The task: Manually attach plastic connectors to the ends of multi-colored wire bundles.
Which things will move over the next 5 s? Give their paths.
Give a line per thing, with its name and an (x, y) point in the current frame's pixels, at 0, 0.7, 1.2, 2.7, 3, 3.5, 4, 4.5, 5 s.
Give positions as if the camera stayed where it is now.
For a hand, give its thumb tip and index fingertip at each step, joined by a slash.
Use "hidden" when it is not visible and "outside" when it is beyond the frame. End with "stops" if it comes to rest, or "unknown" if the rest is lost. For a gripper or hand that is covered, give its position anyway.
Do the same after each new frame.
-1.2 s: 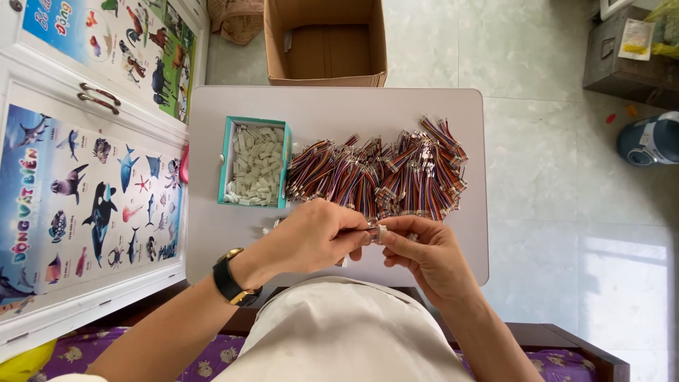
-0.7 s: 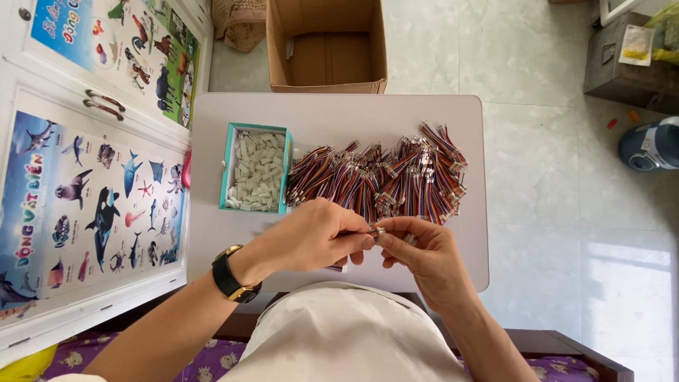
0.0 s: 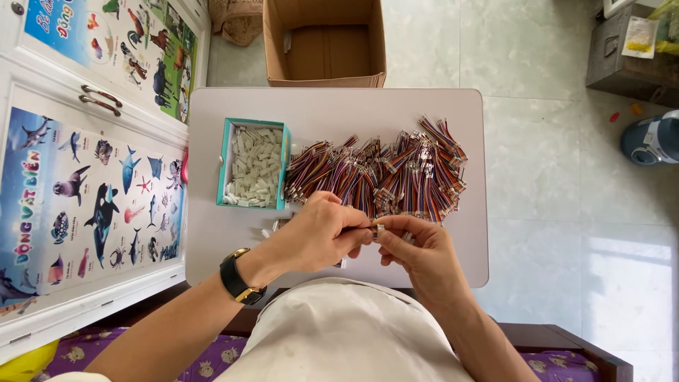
multi-colored wire bundle: (363, 228) (326, 238) hidden hidden hidden hidden hidden hidden hidden
white plastic connector: (380, 230) (337, 239) hidden hidden hidden hidden hidden hidden hidden
multi-colored wire bundle: hidden hidden hidden (377, 210) (377, 224) (389, 222) (373, 258) (371, 258) (350, 235)
left hand: (371, 239)/(358, 254) (327, 244)/(326, 242) (353, 223)/(356, 223) (387, 222)/(397, 224) (380, 205)/(392, 206) (397, 233)/(402, 227) (395, 237)/(399, 245) (397, 236)/(400, 245) (373, 215)/(383, 223)
right hand: (379, 236)/(377, 224) (391, 184)/(394, 181) (414, 162)/(408, 148) (383, 242)/(379, 252) (380, 252)/(372, 262) (409, 215)/(399, 215) (400, 216)/(383, 224) (389, 207)/(378, 212) (416, 223)/(398, 194)

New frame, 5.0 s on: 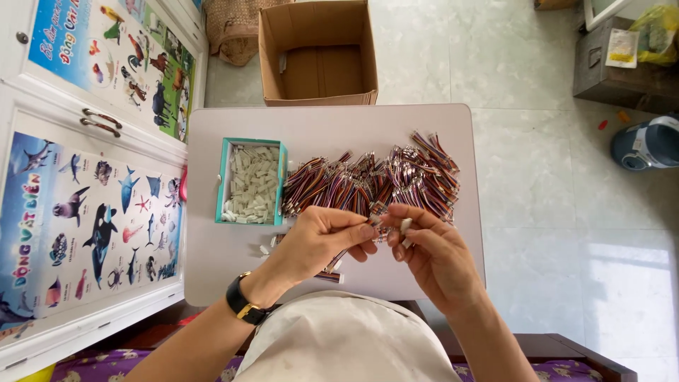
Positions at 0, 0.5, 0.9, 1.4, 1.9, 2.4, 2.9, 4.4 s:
multi-colored wire bundle: (346, 248) (350, 262) (340, 267) (342, 269) (343, 269) (343, 265) (343, 261) (350, 248)
white plastic connector: (405, 226) (383, 245) (389, 256) (385, 258) (386, 260) (384, 257) (382, 254) (378, 244)
left hand: (368, 228)/(377, 236) (382, 258)/(386, 266) (374, 268)/(378, 272) (372, 274)/(378, 276) (373, 274)/(380, 274) (372, 269)/(375, 268) (374, 265)/(372, 265) (367, 240)/(366, 256)
right hand: (410, 234)/(392, 206) (392, 253)/(383, 239) (401, 256)/(386, 242) (395, 259)/(385, 243) (397, 259)/(387, 246) (395, 257)/(385, 244) (389, 258)/(383, 242) (383, 250)/(376, 239)

